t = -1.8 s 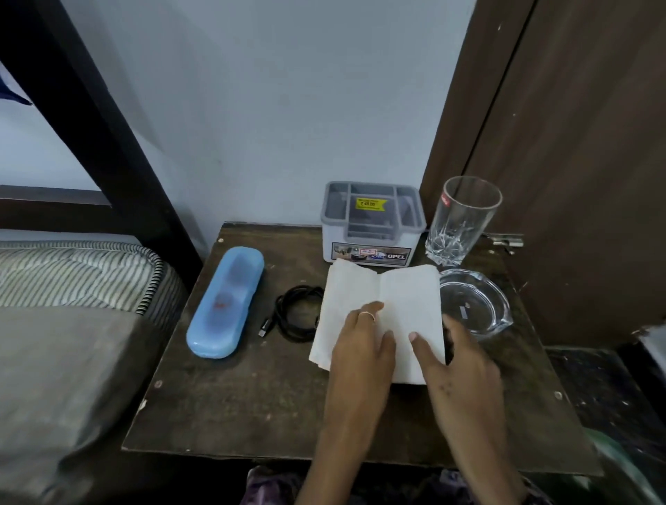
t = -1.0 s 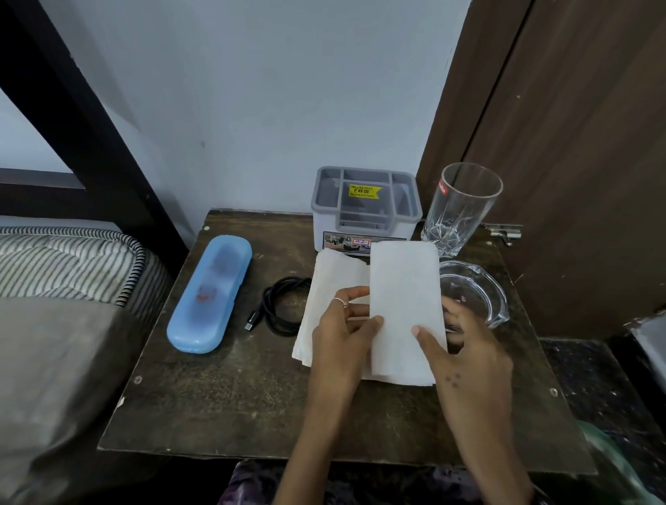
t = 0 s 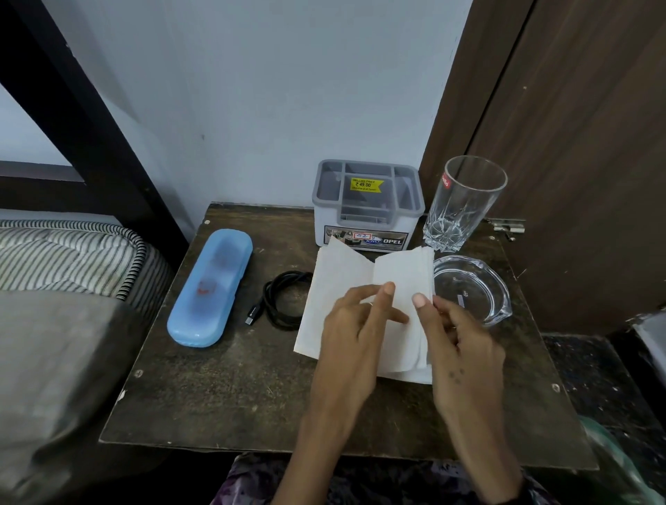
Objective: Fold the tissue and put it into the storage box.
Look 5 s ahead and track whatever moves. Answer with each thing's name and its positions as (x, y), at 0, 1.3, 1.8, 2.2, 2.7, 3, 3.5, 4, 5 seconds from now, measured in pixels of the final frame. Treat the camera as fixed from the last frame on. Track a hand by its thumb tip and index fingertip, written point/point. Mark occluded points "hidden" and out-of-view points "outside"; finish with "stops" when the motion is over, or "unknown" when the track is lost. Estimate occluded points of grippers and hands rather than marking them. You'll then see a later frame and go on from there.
white paper tissue: (404, 307) (426, 214) (382, 124) (376, 136) (371, 141) (366, 143) (367, 155) (375, 150) (375, 150)
white paper tissue: (335, 289) (335, 289) (335, 289) (335, 289) (335, 289) (335, 289) (335, 289) (335, 289) (401, 305)
left hand: (394, 283)/(416, 318) (377, 267)/(384, 251) (354, 182)/(353, 169) (333, 194)/(334, 179) (346, 185)/(337, 164) (337, 187)/(335, 172) (345, 175)/(337, 164) (330, 194)/(321, 186) (378, 263)/(384, 270)
right hand: (415, 295)/(415, 292) (428, 262)/(428, 254) (383, 169)/(382, 163) (383, 183)/(388, 176) (379, 199)/(390, 165) (379, 202)/(404, 142) (381, 186)/(405, 138) (395, 168)/(426, 125) (407, 246)/(419, 260)

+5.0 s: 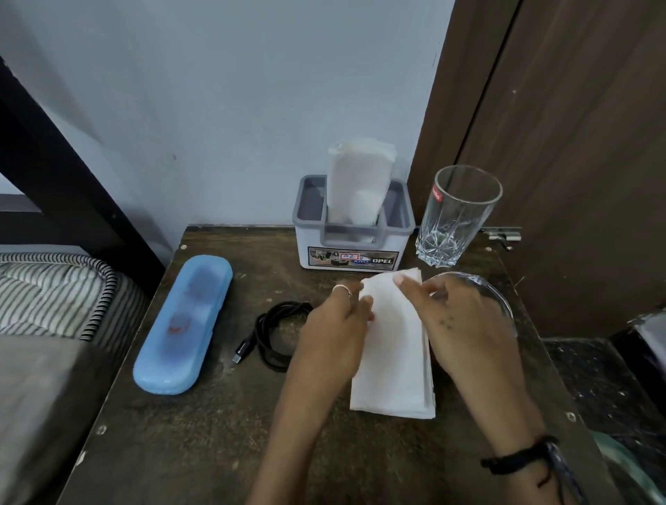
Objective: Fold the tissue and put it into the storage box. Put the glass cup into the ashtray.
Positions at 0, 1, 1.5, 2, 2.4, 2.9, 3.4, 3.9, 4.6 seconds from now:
white paper tissue: (393, 349) (375, 253) (374, 180) (364, 175) (372, 176) (364, 184) (354, 194) (356, 194) (359, 197)
clear drinking glass: (456, 216) (456, 216) (456, 216) (456, 216) (456, 216) (456, 216) (456, 216) (456, 216) (474, 212)
left hand: (368, 287)/(374, 295) (364, 284)/(360, 254) (318, 209)/(324, 202) (328, 216)/(335, 202) (321, 225)/(332, 204) (332, 221)/(320, 194) (329, 193)/(323, 193) (332, 198)/(315, 169) (444, 230)/(433, 194)
right hand: (399, 268)/(413, 280) (392, 279)/(384, 274) (368, 227)/(370, 202) (373, 204)/(373, 187) (370, 224)/(378, 192) (362, 208)/(377, 189) (369, 193)/(372, 205) (365, 191)/(373, 188) (465, 233)/(496, 201)

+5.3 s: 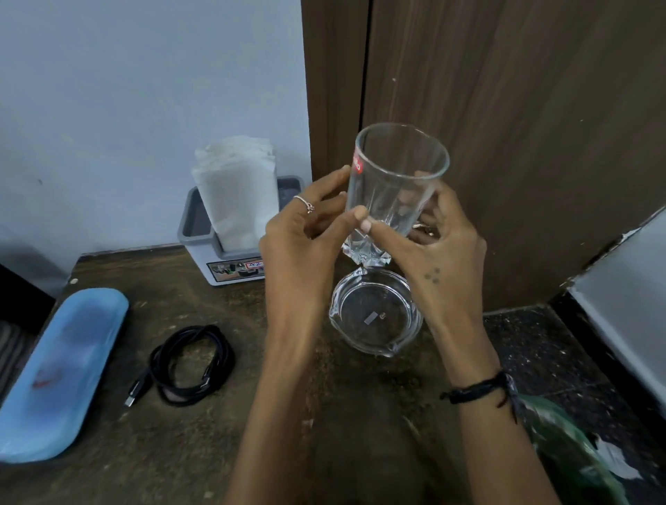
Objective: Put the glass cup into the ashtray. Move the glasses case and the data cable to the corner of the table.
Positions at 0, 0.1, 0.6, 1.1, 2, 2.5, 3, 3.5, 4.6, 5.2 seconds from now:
clear drinking glass: (389, 193) (392, 205) (389, 264) (383, 267) (372, 239) (358, 211) (351, 201) stops
clear glass ashtray: (375, 311) (375, 311) (375, 311) (375, 311) (370, 283) (357, 253) (351, 244) stops
coiled black data cable: (188, 364) (188, 364) (188, 364) (188, 364) (188, 364) (188, 364) (188, 364) (188, 364) (168, 259) (156, 262)
blue plastic glasses case: (60, 373) (60, 373) (60, 373) (60, 373) (60, 373) (60, 373) (60, 373) (60, 373) (60, 373) (66, 347)
left hand: (366, 212)/(350, 167) (372, 226)/(346, 173) (369, 285)/(358, 228) (360, 291)/(354, 241) (363, 306)/(337, 265) (353, 275)/(338, 258) (348, 279)/(335, 245) (259, 286)/(269, 274) (165, 296)/(167, 260) (61, 334)/(61, 307)
right hand: (358, 217)/(403, 173) (364, 236)/(412, 181) (367, 293)/(403, 240) (358, 303)/(403, 244) (384, 305)/(412, 259) (371, 276)/(391, 247) (360, 286)/(371, 247) (298, 270)/(307, 282) (188, 327)/(161, 279) (50, 432)/(69, 337)

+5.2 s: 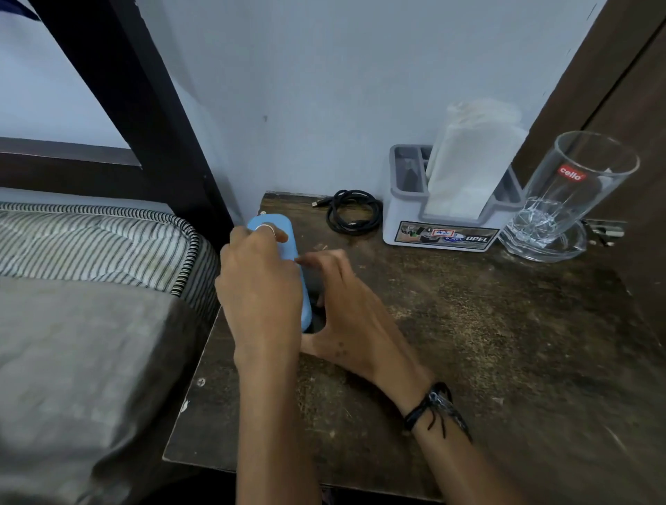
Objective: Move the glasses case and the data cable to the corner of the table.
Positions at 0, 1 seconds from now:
blue plastic glasses case: (285, 269) (277, 207)
left hand: (278, 257)/(276, 233) (290, 235)/(287, 200)
right hand: (274, 337)/(289, 260) (302, 276)/(290, 257)

